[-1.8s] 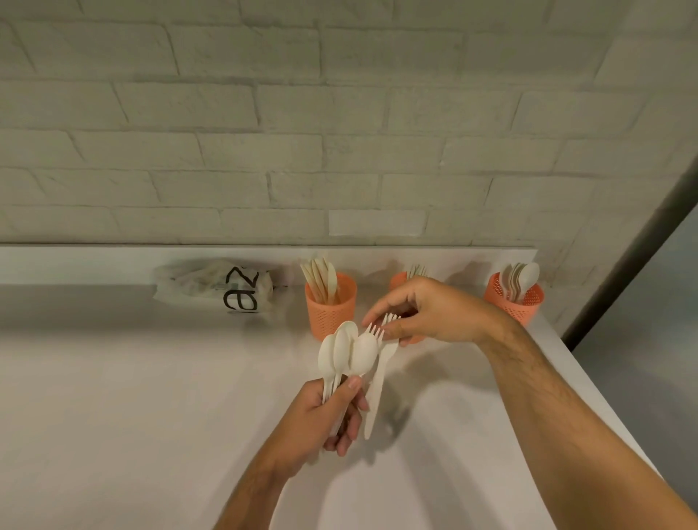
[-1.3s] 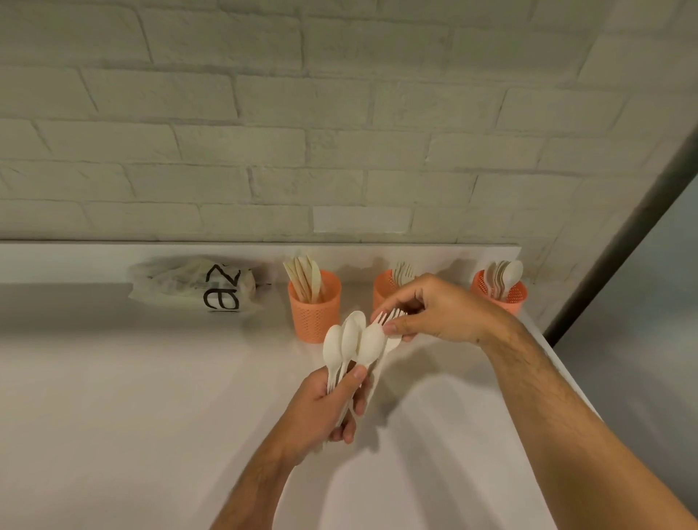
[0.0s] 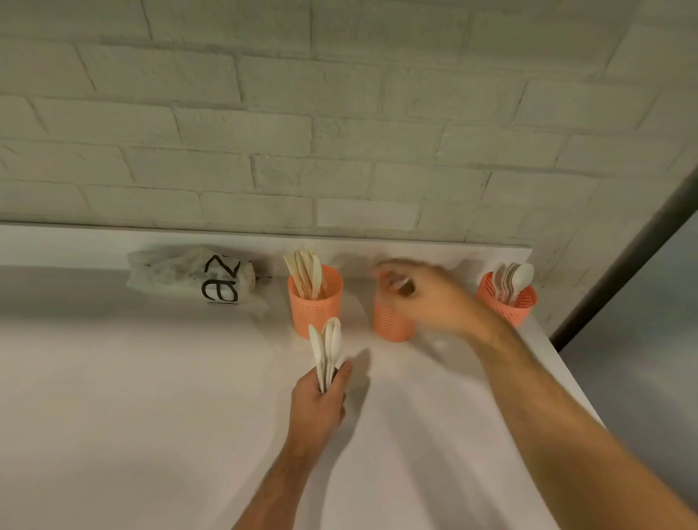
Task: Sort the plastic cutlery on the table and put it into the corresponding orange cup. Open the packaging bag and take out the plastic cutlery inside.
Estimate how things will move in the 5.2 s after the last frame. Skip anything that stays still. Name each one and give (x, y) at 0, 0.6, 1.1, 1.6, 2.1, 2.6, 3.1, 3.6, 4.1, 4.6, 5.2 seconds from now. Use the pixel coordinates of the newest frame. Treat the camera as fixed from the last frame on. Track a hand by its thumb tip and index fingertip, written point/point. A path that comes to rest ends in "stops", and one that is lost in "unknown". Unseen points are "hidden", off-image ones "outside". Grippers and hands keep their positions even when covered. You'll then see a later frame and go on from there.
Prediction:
bunch of white plastic spoons: (326, 355) (379, 348) (421, 350) (540, 248) (512, 279) (512, 279) hidden hidden hidden hidden hidden
translucent zip packaging bag: (194, 275) (194, 275) (194, 275) (194, 275) (194, 275) (194, 275) (189, 276) (186, 293) (226, 339) (387, 401) (373, 425)
left hand: (347, 366)/(331, 390) (388, 364)/(386, 382) (416, 373)/(400, 393) (399, 398)/(398, 385) (394, 394)/(404, 386) (238, 324)/(244, 311) (134, 274)/(109, 268) (92, 272)/(117, 286) (135, 348)/(151, 342) (302, 328)/(314, 324) (285, 346)/(268, 335)
right hand: (380, 298)/(369, 274) (368, 352)/(376, 329) (417, 342)/(417, 325) (535, 228)/(534, 215) (509, 276)/(499, 249) (337, 244)/(326, 236) (228, 277)/(226, 277) (245, 285)/(232, 292) (286, 325)/(294, 320) (486, 324)/(481, 307) (279, 331)/(265, 308)

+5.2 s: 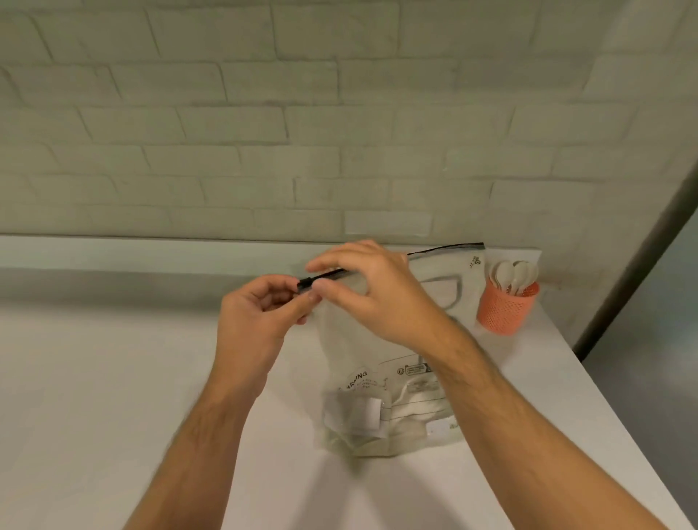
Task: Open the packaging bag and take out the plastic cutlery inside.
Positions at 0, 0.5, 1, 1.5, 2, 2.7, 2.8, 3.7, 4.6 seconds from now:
translucent zip packaging bag: (382, 361) (386, 355) (364, 348) (373, 373) (375, 398) (377, 406) (377, 420) (384, 431) (377, 407)
left hand: (318, 293)/(307, 286) (307, 273)/(302, 282) (270, 266)/(264, 272) (392, 321)/(381, 321) (438, 330)/(414, 350) (378, 330)/(389, 321) (370, 376)/(370, 337) (333, 376)/(352, 353) (330, 337)/(339, 331)
right hand: (315, 278)/(306, 266) (342, 254)/(344, 255) (461, 230)/(461, 233) (446, 257)/(487, 251) (434, 321)/(451, 337) (432, 372)/(396, 357) (415, 355)/(393, 367) (394, 397)/(394, 344) (403, 336)/(403, 318)

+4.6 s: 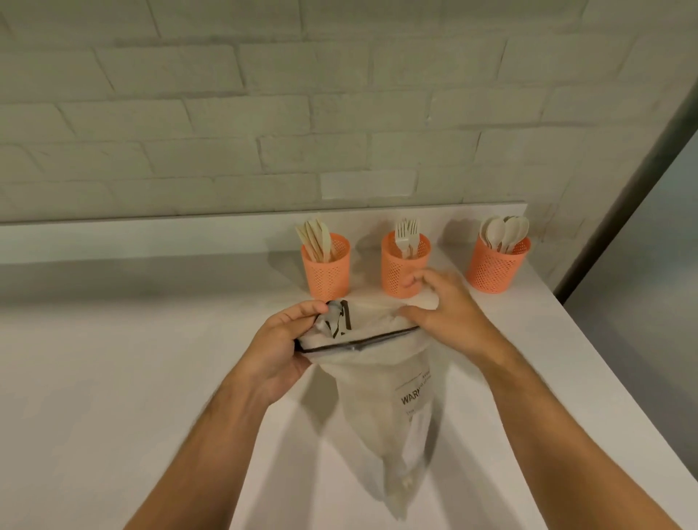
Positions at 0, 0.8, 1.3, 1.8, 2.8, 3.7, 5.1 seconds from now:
translucent zip packaging bag: (380, 388) (363, 346) (362, 343) (372, 375) (304, 394) (268, 407) (291, 378)
handful of mixed plastic cutlery: hidden hidden hidden hidden (297, 381) (276, 362) (367, 272)
left hand: (320, 318)/(331, 311) (318, 338)/(317, 321) (338, 386)/(358, 310) (340, 426)/(350, 322) (270, 426)/(278, 328) (238, 421)/(243, 355) (262, 401)/(257, 345)
right hand: (399, 308)/(398, 289) (409, 353)/(402, 351) (391, 361)/(349, 341) (392, 390)/(383, 375) (312, 408)/(319, 398) (282, 385)/(279, 372) (332, 293)/(344, 264)

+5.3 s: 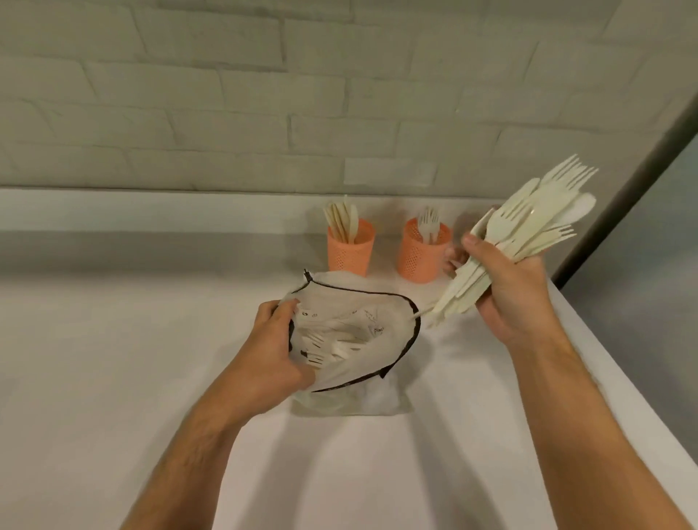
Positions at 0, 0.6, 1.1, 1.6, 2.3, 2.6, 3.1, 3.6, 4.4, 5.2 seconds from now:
translucent zip packaging bag: (351, 344) (353, 346) (343, 352) (327, 360) (348, 357) (343, 356) (332, 361) (333, 370) (338, 358) (339, 362)
handful of mixed plastic cutlery: (516, 238) (490, 361) (469, 356) stops
handful of mixed plastic cutlery: hidden hidden hidden hidden hidden hidden (323, 326) (337, 330) (465, 265) (453, 320)
left hand: (317, 364)/(316, 303) (315, 375)/(321, 306) (317, 404)/(312, 288) (303, 405)/(291, 288) (315, 401)/(309, 286) (310, 400)/(301, 287) (290, 370)/(287, 292) (299, 372)/(305, 310) (290, 365)/(292, 310) (308, 399)/(305, 284)
right hand: (456, 242)/(469, 230) (454, 342)/(488, 328) (339, 357)/(329, 347) (336, 368)/(327, 353) (336, 367)/(332, 351) (313, 382)/(317, 362) (319, 357)/(321, 347) (316, 371)/(312, 345) (426, 275)/(437, 264) (370, 325)/(338, 336)

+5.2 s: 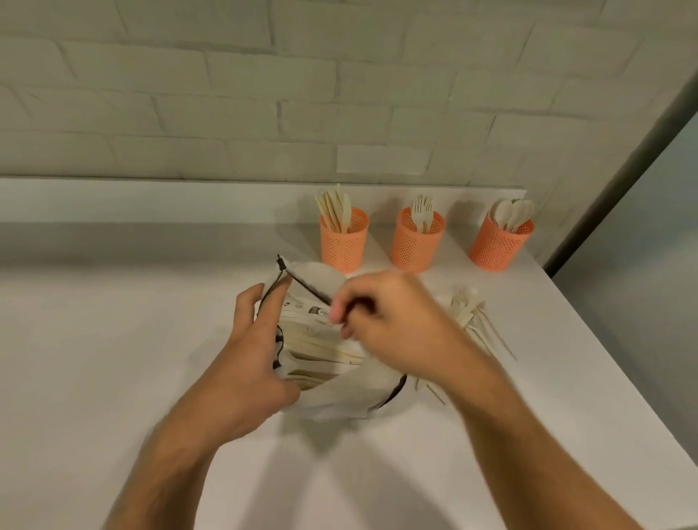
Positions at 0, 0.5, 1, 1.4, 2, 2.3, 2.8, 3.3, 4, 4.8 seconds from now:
translucent zip packaging bag: (333, 352) (327, 353) (318, 352) (322, 351) (333, 340) (332, 342) (331, 343) (331, 341) (338, 339) (325, 364)
handful of mixed plastic cutlery: (447, 308) (440, 336) (440, 336) (440, 336) (440, 336) (440, 336) (440, 336) (440, 336) (440, 336) hidden
handful of mixed plastic cutlery: hidden hidden (291, 350) (308, 328) (517, 320) (520, 346) stops
white plastic knife: hidden (459, 333) (459, 333) (459, 333) (459, 333) (459, 333) (474, 321) (492, 293) hidden hidden
left hand: (302, 389)/(297, 273) (295, 398)/(296, 278) (282, 387)/(280, 274) (277, 371)/(275, 279) (291, 366)/(280, 266) (294, 365)/(282, 267) (290, 371)/(278, 270) (288, 370)/(281, 271) (297, 368)/(297, 279) (292, 405)/(293, 287)
right hand: (363, 314)/(331, 325) (317, 368)/(310, 353) (305, 366)/(303, 354) (299, 353)/(302, 345) (492, 318)/(504, 322) (491, 311)/(508, 299) (452, 315)/(466, 327) (469, 295)/(475, 304) (493, 316)/(461, 312) (320, 371)/(315, 362)

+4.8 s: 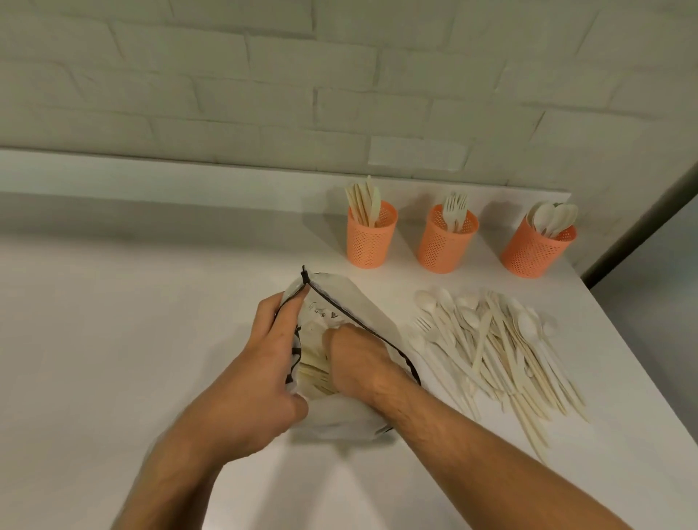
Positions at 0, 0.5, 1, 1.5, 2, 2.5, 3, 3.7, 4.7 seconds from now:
translucent zip packaging bag: (344, 361) (339, 353) (357, 376) (324, 338) (328, 343) (319, 359) (321, 364) (326, 375) (320, 328)
small handful of plastic cutlery: hidden (316, 334) (341, 334) (478, 279) (450, 345) (450, 345) (450, 345) (450, 345) hidden
handful of mixed plastic cutlery: hidden hidden hidden hidden hidden hidden hidden (306, 397) (337, 325)
left hand: (308, 397)/(318, 280) (295, 377)/(300, 274) (308, 368)/(326, 293) (292, 342)/(255, 249) (284, 366)/(279, 261) (278, 408)/(288, 273) (286, 403)/(287, 275) (288, 416)/(297, 294) (294, 366)/(277, 256)
right hand: (337, 365)/(333, 356) (335, 355)/(329, 360) (390, 362)/(367, 371) (470, 295)/(459, 298) (477, 294)/(445, 286) (308, 393)/(316, 361) (307, 399)/(324, 385) (299, 411)/(332, 398) (359, 356)/(369, 352)

